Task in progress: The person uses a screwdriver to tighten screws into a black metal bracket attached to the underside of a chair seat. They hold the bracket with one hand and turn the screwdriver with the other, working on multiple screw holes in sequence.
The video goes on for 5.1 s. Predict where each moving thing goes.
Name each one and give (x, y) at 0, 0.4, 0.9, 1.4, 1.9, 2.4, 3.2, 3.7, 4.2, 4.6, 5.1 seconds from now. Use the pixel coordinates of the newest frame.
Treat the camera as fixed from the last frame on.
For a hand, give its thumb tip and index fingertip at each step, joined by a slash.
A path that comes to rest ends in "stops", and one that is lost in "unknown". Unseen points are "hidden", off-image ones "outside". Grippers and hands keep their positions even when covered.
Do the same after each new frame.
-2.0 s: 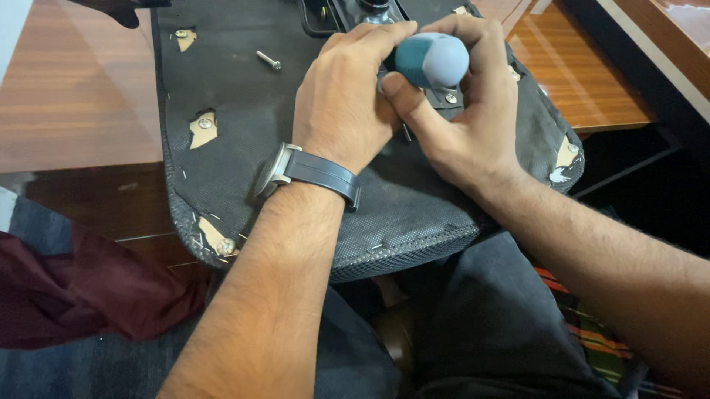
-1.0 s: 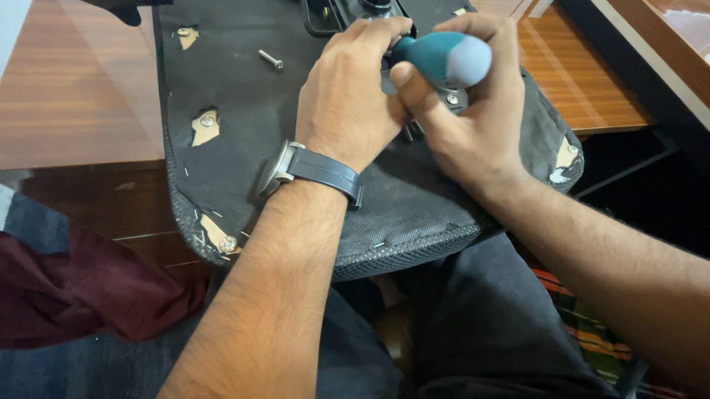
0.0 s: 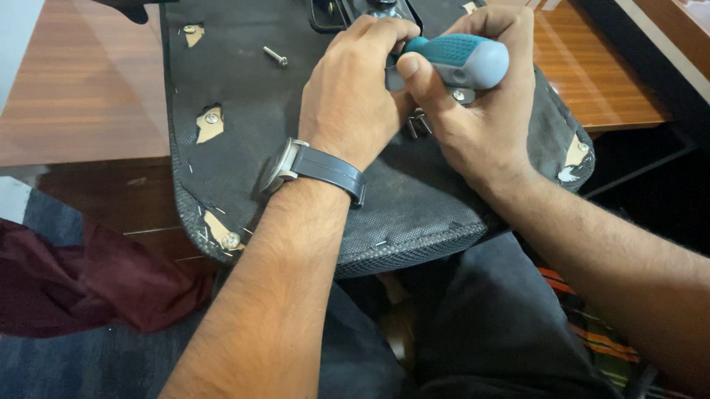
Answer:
teal and gray screwdriver: (456, 60) (451, 63) (461, 50) (465, 51) (450, 57) (462, 54) (437, 61) (442, 64) (449, 50) (451, 67) (447, 64)
right hand: (407, 71)/(456, 31) (400, 73)/(440, 39) (415, 64)/(461, 32) (415, 62)/(465, 31) (406, 75)/(443, 31) (411, 68)/(453, 27) (405, 90)/(437, 39) (406, 86)/(436, 38) (414, 79)/(440, 35) (411, 84)/(435, 38) (412, 78)/(431, 47)

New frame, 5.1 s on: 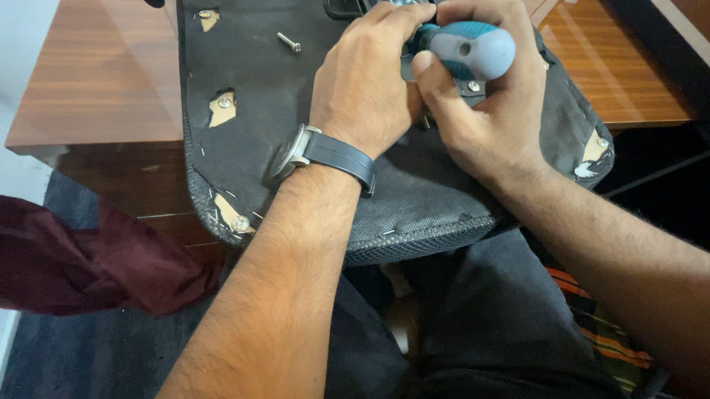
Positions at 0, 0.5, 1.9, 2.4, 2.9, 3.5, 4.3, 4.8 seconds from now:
teal and gray screwdriver: (464, 49) (462, 52) (461, 38) (460, 41) (460, 43) (461, 46) (459, 35) (466, 49)
left hand: (429, 72)/(430, 5) (423, 77)/(431, 11) (421, 82)/(430, 4) (417, 80)/(427, 8) (414, 76)/(427, 7) (420, 75)/(426, 11) stops
right hand: (427, 62)/(448, 31) (426, 75)/(450, 31) (428, 66)/(455, 20) (431, 71)/(456, 27) (433, 70)/(451, 26) (431, 72)/(451, 29) (427, 67)/(464, 17) (419, 68)/(464, 31)

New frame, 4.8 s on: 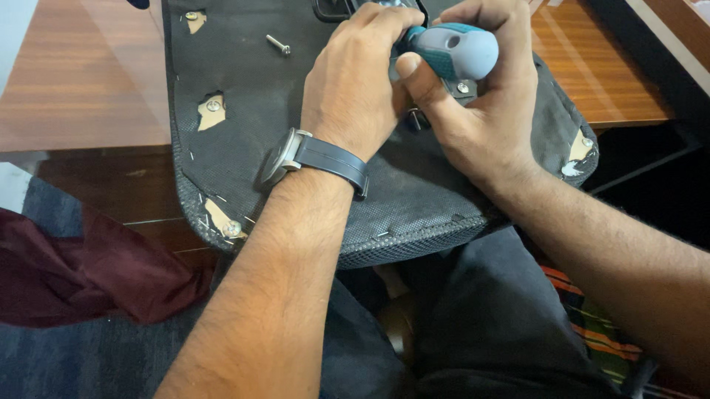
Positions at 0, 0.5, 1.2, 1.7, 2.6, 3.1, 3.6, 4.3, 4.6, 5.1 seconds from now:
teal and gray screwdriver: (450, 50) (451, 46) (447, 40) (447, 36) (455, 46) (453, 44) (448, 39) stops
right hand: (404, 69)/(448, 31) (408, 65)/(449, 32) (414, 69)/(445, 22) (414, 68)/(449, 20) (407, 70)/(447, 24) (414, 72)/(449, 28) (413, 73)/(446, 26) (410, 72)/(451, 26) (412, 73)/(447, 27) (422, 73)/(448, 28)

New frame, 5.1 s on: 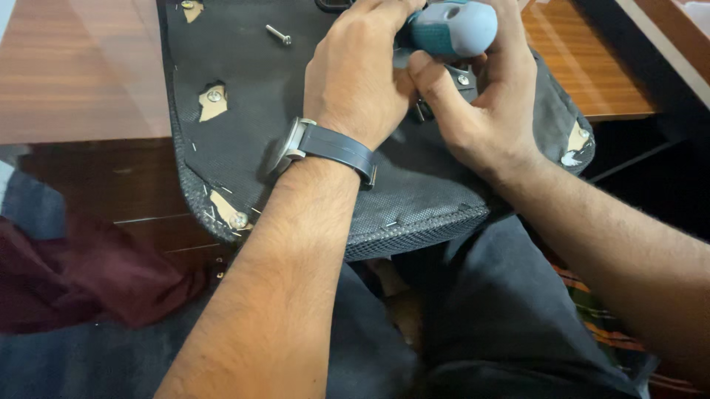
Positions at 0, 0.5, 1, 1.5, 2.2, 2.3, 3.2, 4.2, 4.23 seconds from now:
teal and gray screwdriver: (450, 29) (469, 27) (461, 31) (465, 34) (452, 32) (459, 33) (452, 38) (463, 33) (464, 33)
left hand: (414, 64)/(418, 1) (429, 55)/(414, 5) (420, 61)/(420, 1) (422, 61)/(427, 2) (411, 71)/(419, 4) (418, 68)/(413, 14) (416, 68)/(415, 9) (413, 61)/(405, 13) (413, 59)/(407, 12)
right hand: (425, 65)/(452, 19) (426, 50)/(473, 6) (423, 63)/(455, 21) (422, 58)/(461, 12) (422, 70)/(460, 21) (425, 66)/(467, 15) (418, 65)/(458, 21) (421, 62)/(464, 14) (421, 63)/(465, 15)

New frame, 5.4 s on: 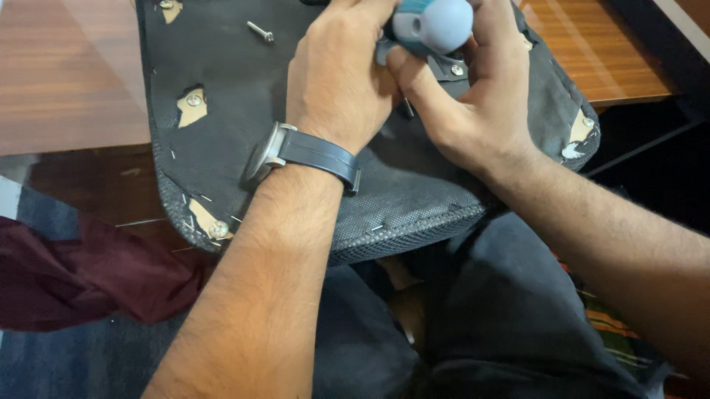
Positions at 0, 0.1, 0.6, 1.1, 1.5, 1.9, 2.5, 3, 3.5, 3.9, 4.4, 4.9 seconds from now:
teal and gray screwdriver: (430, 23) (433, 22) (446, 19) (460, 24) (441, 24) (441, 28) (442, 26) (434, 26) (449, 28) (444, 27) (447, 28) (450, 21)
left hand: (391, 55)/outside (390, 59)/outside (407, 54)/outside (413, 51)/outside (402, 58)/(397, 2) (398, 61)/(397, 2) (403, 58)/(398, 4) (391, 60)/(392, 1) (419, 61)/outside (411, 59)/outside (411, 57)/outside (415, 55)/outside
right hand: (404, 64)/(438, 9) (402, 58)/(442, 4) (407, 55)/outside (409, 54)/(450, 4) (405, 57)/(447, 3) (401, 66)/(431, 16) (401, 62)/(445, 8) (401, 64)/(429, 10) (400, 52)/(443, 0) (403, 57)/(442, 5) (405, 56)/(435, 15) (410, 52)/(449, 2)

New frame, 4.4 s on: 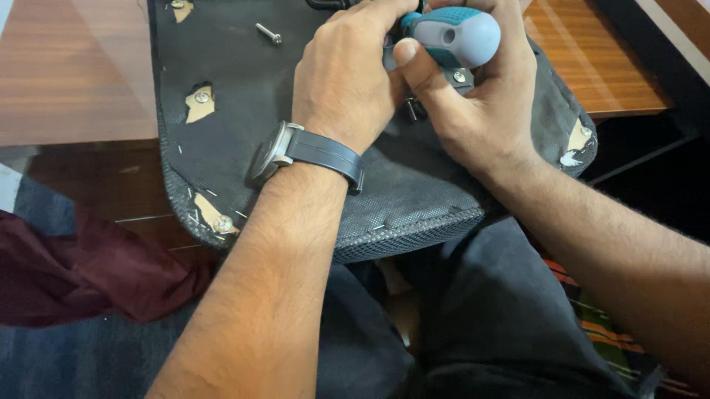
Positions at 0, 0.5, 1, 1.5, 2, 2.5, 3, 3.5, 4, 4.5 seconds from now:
left hand: (416, 62)/(412, 7) (420, 60)/outside (404, 68)/(423, 3) (414, 73)/(419, 3) (417, 63)/outside (413, 65)/(422, 0) (408, 67)/outside (409, 63)/outside (404, 71)/(416, 5) (405, 64)/outside
right hand: (411, 61)/(441, 22) (416, 57)/(456, 10) (416, 60)/(448, 16) (409, 59)/(449, 21) (412, 54)/(455, 11) (410, 62)/(449, 21) (410, 61)/(459, 15) (410, 67)/(443, 2) (415, 62)/(440, 23) (414, 72)/(447, 32)

